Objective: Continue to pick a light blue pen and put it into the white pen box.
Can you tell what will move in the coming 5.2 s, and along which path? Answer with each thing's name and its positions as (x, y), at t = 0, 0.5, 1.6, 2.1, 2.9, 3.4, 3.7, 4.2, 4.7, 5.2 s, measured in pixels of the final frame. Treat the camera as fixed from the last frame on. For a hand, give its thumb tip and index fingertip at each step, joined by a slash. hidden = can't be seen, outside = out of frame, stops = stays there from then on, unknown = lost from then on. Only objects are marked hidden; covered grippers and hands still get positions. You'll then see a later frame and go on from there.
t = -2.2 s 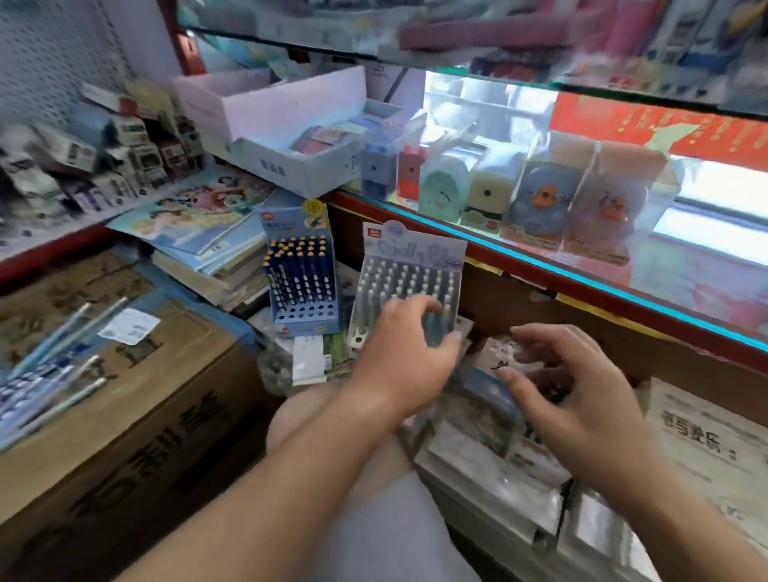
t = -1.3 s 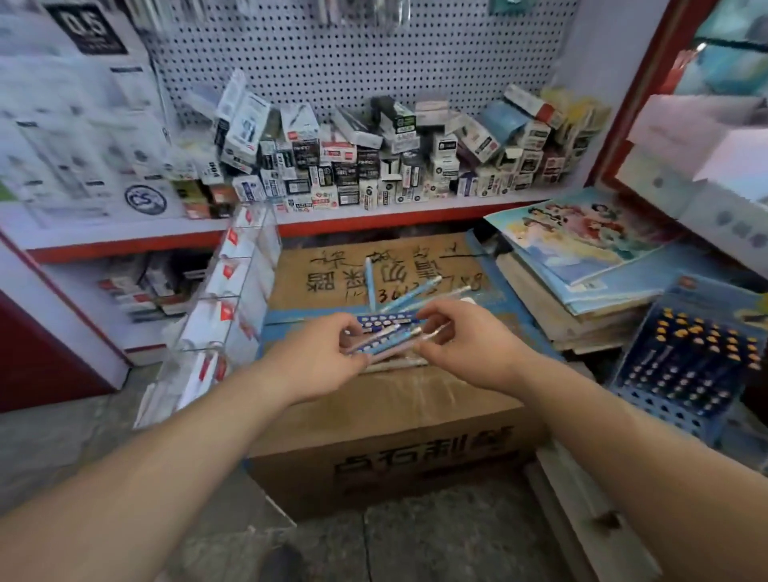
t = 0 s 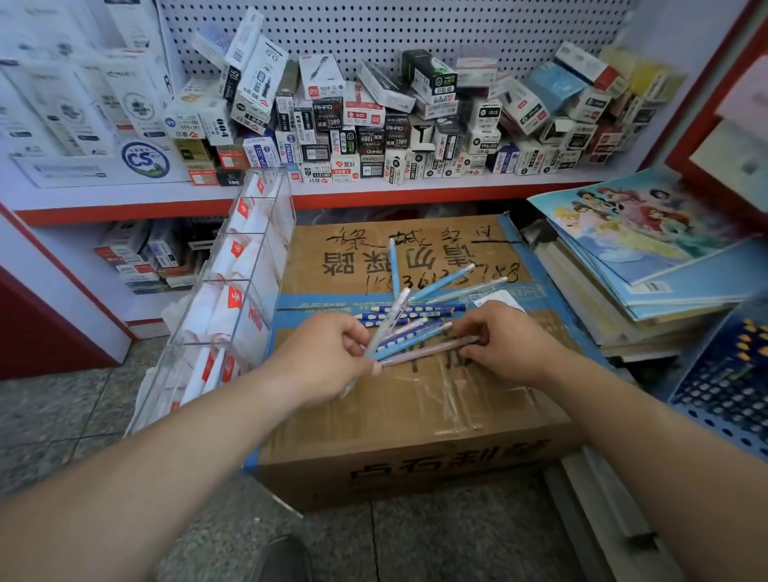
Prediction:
pale grey pen: (379, 336) (404, 337) (369, 337) (381, 328) (384, 335) (383, 327) (379, 311) (404, 334) (395, 335) (395, 333)
pale pink pen: (430, 350) (430, 358) (379, 340) (393, 330) (396, 338) (393, 330) (389, 314) (410, 338) (402, 339) (404, 337)
light blue pen: (412, 342) (412, 342) (417, 356) (417, 348) (407, 335) (404, 327) (401, 310) (423, 334) (412, 335) (414, 333)
grey-green pen: (468, 290) (468, 290) (468, 290) (467, 290) (465, 291) (469, 269) (464, 298) (438, 325) (425, 330) (424, 331)
left hand: (387, 368)/(378, 348) (405, 376)/(404, 364) (382, 362)/(385, 349) (393, 350)/(404, 334) (407, 367)/(409, 341) (404, 356)/(408, 332) (400, 342)/(405, 315) (418, 366)/(432, 348) (417, 359)/(426, 339) (423, 365)/(426, 333)
right hand: (460, 348)/(453, 336) (456, 329)/(450, 329) (441, 358)/(445, 347) (444, 302)/(436, 301) (487, 292)/(482, 276) (482, 284)/(484, 279) (469, 294)/(477, 295) (426, 295)/(434, 300) (409, 293)/(426, 299) (408, 293)/(424, 299)

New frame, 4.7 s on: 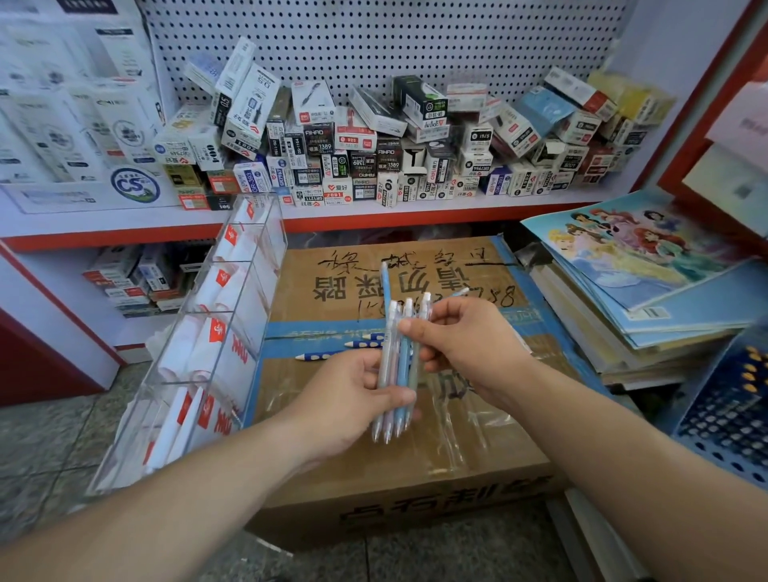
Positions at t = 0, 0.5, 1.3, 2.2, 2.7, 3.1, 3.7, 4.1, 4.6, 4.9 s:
pale grey pen: (385, 367) (385, 365) (371, 355) (733, 436) outside outside outside outside outside outside
pale pink pen: (394, 370) (395, 367) (379, 356) (751, 446) outside outside outside outside outside outside
light blue pen: (403, 367) (405, 365) (387, 353) outside outside outside outside outside outside outside
grey-green pen: (416, 361) (416, 363) (399, 352) outside outside outside outside outside outside outside
light blue pen: (455, 295) (455, 295) (443, 317) outside hidden outside outside outside outside outside
left hand: (408, 394)/(417, 372) (415, 401)/(418, 365) (399, 382)/(399, 356) outside outside outside outside outside outside outside
right hand: (399, 324)/(417, 329) (398, 325)/(415, 329) (462, 317)/(464, 312) outside unknown

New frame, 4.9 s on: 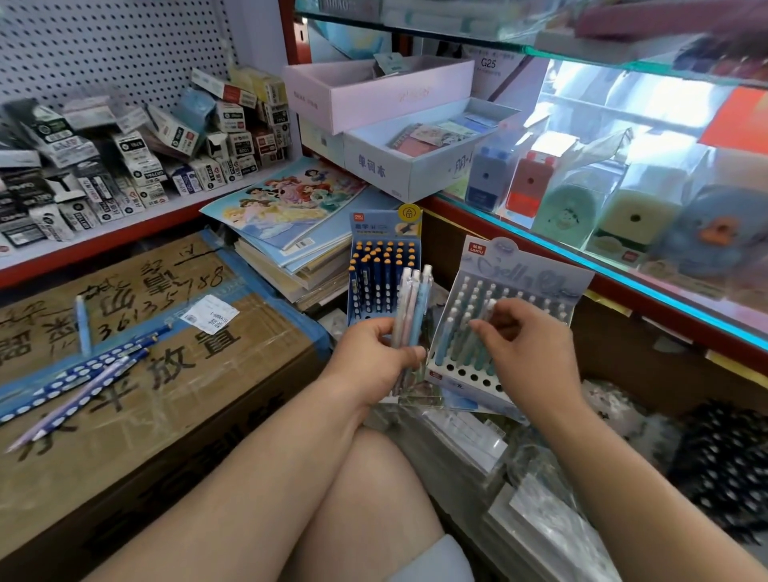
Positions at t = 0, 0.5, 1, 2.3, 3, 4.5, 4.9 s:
pale grey pen: (398, 322) (402, 321) (430, 332) (425, 332) (445, 328) (527, 333) (520, 351)
pale pink pen: (408, 322) (412, 321) (441, 332) (434, 332) (494, 334) hidden (484, 356)
light blue pen: (418, 319) (421, 317) (454, 326) (466, 348) stops
grey-green pen: (473, 338) (460, 346) hidden hidden hidden hidden (457, 348)
left hand: (424, 352)/(420, 328) (425, 349)/(422, 324) (448, 365)/(454, 342) (447, 364)/(447, 339) (462, 367)/(467, 332) (488, 359)/(491, 344) (432, 369)/(426, 340)
right hand: (474, 319)/(481, 321) (459, 335)/(468, 336) (466, 304)/(462, 306) (470, 343)/(479, 360) (513, 304)/(509, 313) (534, 321)/(542, 318) (516, 353)/(524, 348)

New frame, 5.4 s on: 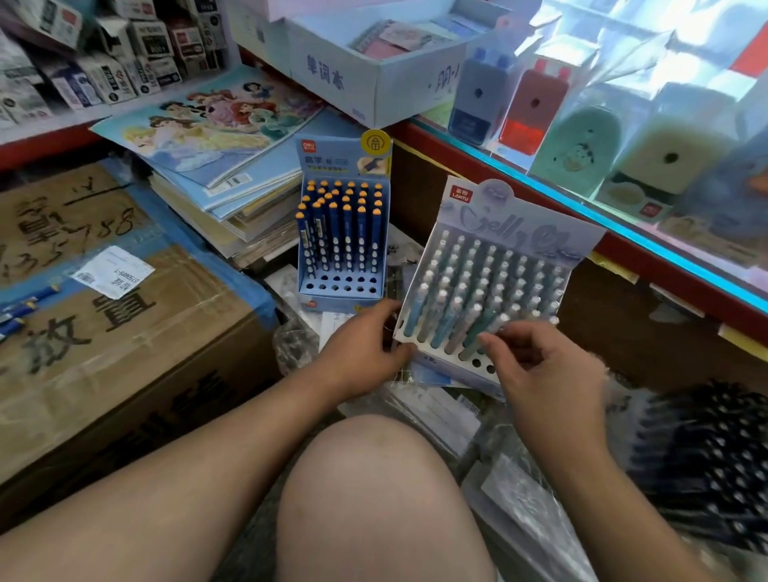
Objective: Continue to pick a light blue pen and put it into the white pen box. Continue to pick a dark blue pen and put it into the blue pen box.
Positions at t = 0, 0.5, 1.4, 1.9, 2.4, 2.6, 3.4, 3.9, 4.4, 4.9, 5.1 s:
left hand: (416, 345)/(412, 306) (393, 342)/(393, 304) outside outside outside outside outside outside outside outside outside
right hand: (484, 336)/(490, 330) (473, 364)/(485, 359) outside outside outside outside outside/(0, 289) outside outside (16, 302)/(20, 301) outside

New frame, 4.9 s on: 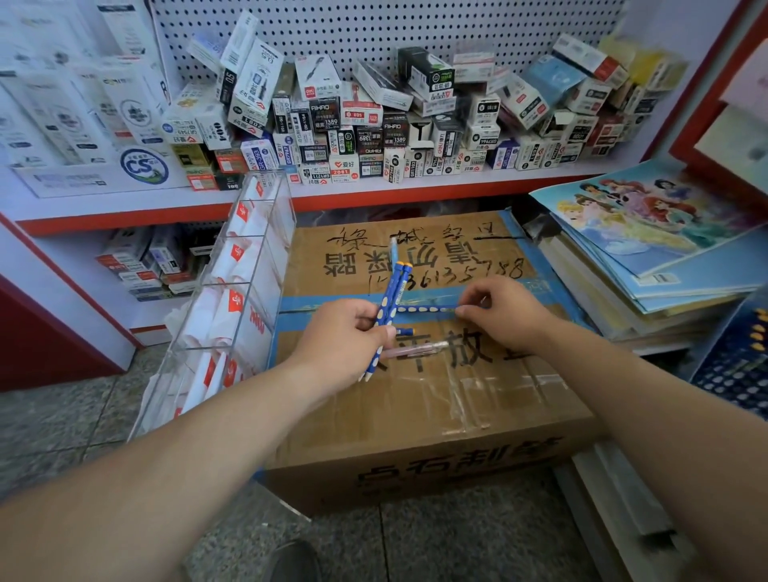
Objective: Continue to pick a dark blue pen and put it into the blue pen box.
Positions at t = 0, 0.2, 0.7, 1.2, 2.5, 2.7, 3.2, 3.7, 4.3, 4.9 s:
dark blue dotted pencil: (382, 317) (381, 299) (388, 330) (344, 328) (598, 362) (665, 386) (673, 392) (673, 393) (709, 403) (696, 399)
dark blue dotted pencil: (389, 319) (390, 299) (394, 331) (352, 330) (595, 362) (658, 386) (664, 393) (664, 395) (696, 405) (686, 400)
dark blue dotted pencil: (422, 310) (439, 299) (402, 342) (355, 339) (626, 384) (701, 410) (709, 414) (701, 411) (747, 427) outside
dark blue dotted pencil: (400, 332) (400, 332) (390, 332) (382, 332) (751, 340) outside outside (755, 389) stops
left hand: (392, 326)/(399, 326) (381, 313)/(393, 313) (405, 347)/(401, 328) (363, 341)/(365, 322) (591, 385)/(603, 375) (653, 412)/(669, 397) (679, 413)/(679, 391) (677, 414)/(677, 391) (713, 430)/(724, 411) (698, 417)/(713, 401)
right hand: (456, 307)/(460, 309) (477, 267)/(475, 273) (409, 295)/(412, 298) (398, 329)/(405, 331) outside outside outside outside (734, 377)/(721, 378) outside

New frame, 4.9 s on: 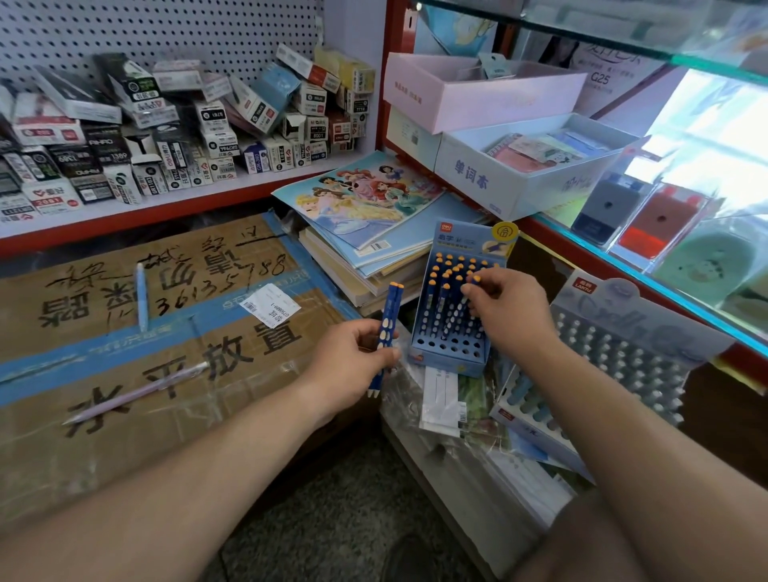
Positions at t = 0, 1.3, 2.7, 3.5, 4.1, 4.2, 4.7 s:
dark blue dotted pencil: (383, 336) (406, 344) (417, 329) (489, 303) (481, 309) (482, 312) (478, 320)
dark blue dotted pencil: (389, 338) (414, 345) (465, 317) stops
left hand: (398, 349)/(402, 333) (422, 364)/(431, 345) (420, 349)/(420, 342) (428, 331)/(417, 302) (429, 338)/(419, 316) stops
right hand: (466, 282)/(464, 287) (417, 309)/(419, 314) (469, 304)/(472, 313) (497, 282)/(498, 279) (485, 293)/(488, 291) (485, 298)/(488, 296) (477, 309)/(483, 299)

